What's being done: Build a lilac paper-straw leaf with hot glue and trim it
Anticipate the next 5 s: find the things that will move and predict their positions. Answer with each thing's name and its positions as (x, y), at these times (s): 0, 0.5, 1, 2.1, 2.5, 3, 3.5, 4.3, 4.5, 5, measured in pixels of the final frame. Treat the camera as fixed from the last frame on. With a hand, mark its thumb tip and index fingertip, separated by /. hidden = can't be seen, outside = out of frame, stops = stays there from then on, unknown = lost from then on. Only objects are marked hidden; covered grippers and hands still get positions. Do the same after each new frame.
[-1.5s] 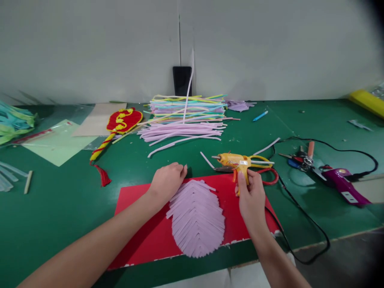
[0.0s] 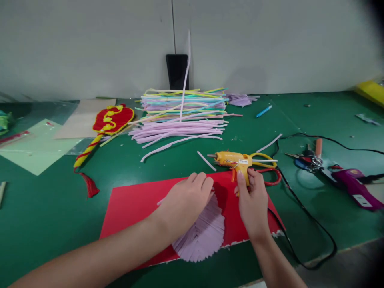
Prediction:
yellow hot glue gun: (238, 161) (241, 161) (241, 168) (225, 173) (224, 173) (226, 173) (224, 173) (230, 175) (231, 176) (234, 177)
left hand: (209, 193)/(205, 193) (208, 189)/(207, 189) (194, 191)/(188, 201) (197, 193)/(189, 205) (197, 193)/(188, 205) (195, 190)/(187, 204) (197, 191)/(188, 205) (195, 193)/(188, 206) stops
right hand: (240, 173)/(241, 172) (241, 174)/(243, 172) (238, 183)/(247, 173) (225, 191)/(233, 181) (225, 191)/(234, 181) (228, 193)/(234, 181) (227, 193)/(233, 181) (233, 195)/(238, 184) (236, 195)/(240, 185) (238, 197)/(242, 188)

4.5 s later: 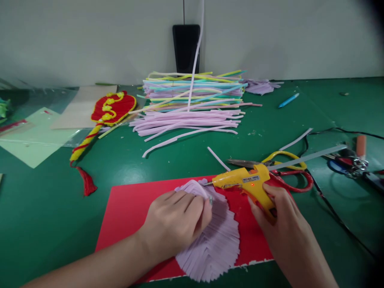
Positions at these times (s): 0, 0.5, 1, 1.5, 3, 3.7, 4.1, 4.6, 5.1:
yellow hot glue gun: (250, 178) (253, 180) (258, 182) (261, 184) (295, 177) stops
lilac paper-straw leaf: (212, 236) (212, 235) (212, 236) (212, 237) (209, 226) stops
left hand: (206, 202)/(198, 214) (204, 201)/(198, 213) (203, 201)/(198, 212) (204, 200)/(197, 214) (208, 235)/(197, 198) (211, 232)/(197, 198) (210, 232)/(198, 198) (210, 233)/(199, 198) (211, 232)/(200, 197)
right hand: (256, 203)/(260, 191) (258, 206)/(262, 193) (264, 209)/(267, 196) (266, 211)/(270, 198) (234, 192)/(230, 186) (231, 193)/(222, 194) (230, 201)/(218, 195) stops

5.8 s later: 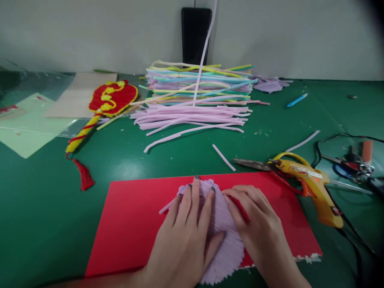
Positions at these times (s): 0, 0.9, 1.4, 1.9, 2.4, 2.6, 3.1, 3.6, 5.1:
right hand: (234, 204)/(224, 196) (207, 170)/(205, 173) (204, 177)/(202, 179) (218, 159)/(221, 165) (259, 135)/(258, 147) (249, 142)/(250, 153) (255, 144)/(256, 149) (219, 167)/(219, 172) (215, 169)/(220, 174)

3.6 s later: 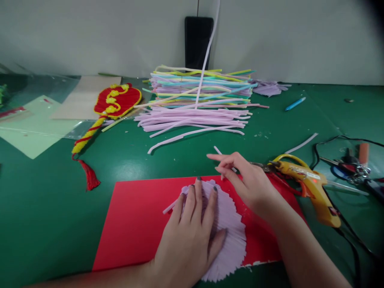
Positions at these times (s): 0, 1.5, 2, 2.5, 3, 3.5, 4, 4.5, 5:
right hand: (221, 168)/(221, 173) (217, 170)/(222, 175) (215, 163)/(221, 170) (231, 151)/(233, 160) (205, 177)/(205, 180) (207, 175)/(208, 180) (214, 165)/(218, 170) (212, 165)/(216, 171) (231, 156)/(230, 159)

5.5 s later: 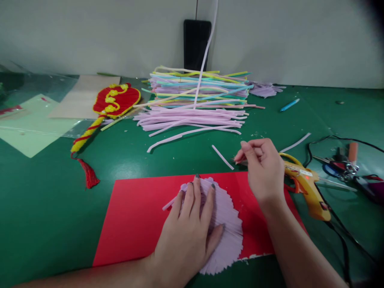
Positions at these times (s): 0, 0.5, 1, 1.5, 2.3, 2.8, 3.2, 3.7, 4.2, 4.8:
right hand: (244, 143)/(244, 150) (238, 148)/(243, 144) (233, 150)/(239, 147) (238, 146)/(239, 143) (238, 149)/(239, 135) (229, 184)/(220, 178) (229, 214)/(224, 190) (225, 217)/(221, 191) (232, 217)/(227, 193) (227, 219)/(221, 195)

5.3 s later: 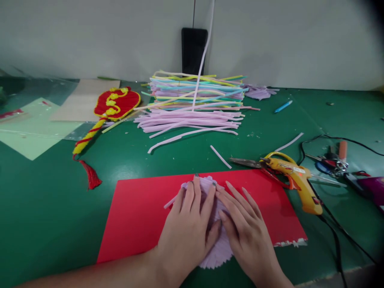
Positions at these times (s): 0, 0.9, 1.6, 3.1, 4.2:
lilac paper-straw leaf: (214, 218) (214, 218) (208, 225) (190, 188) (192, 199)
left hand: (216, 216)/(213, 187) (209, 212)/(208, 186) (193, 186)/(197, 181) (175, 140)/(175, 153) (188, 162)/(183, 170)
right hand: (225, 215)/(216, 194) (226, 210)/(224, 193) (241, 173)/(228, 166) (210, 158)/(205, 165) (206, 163)/(202, 169)

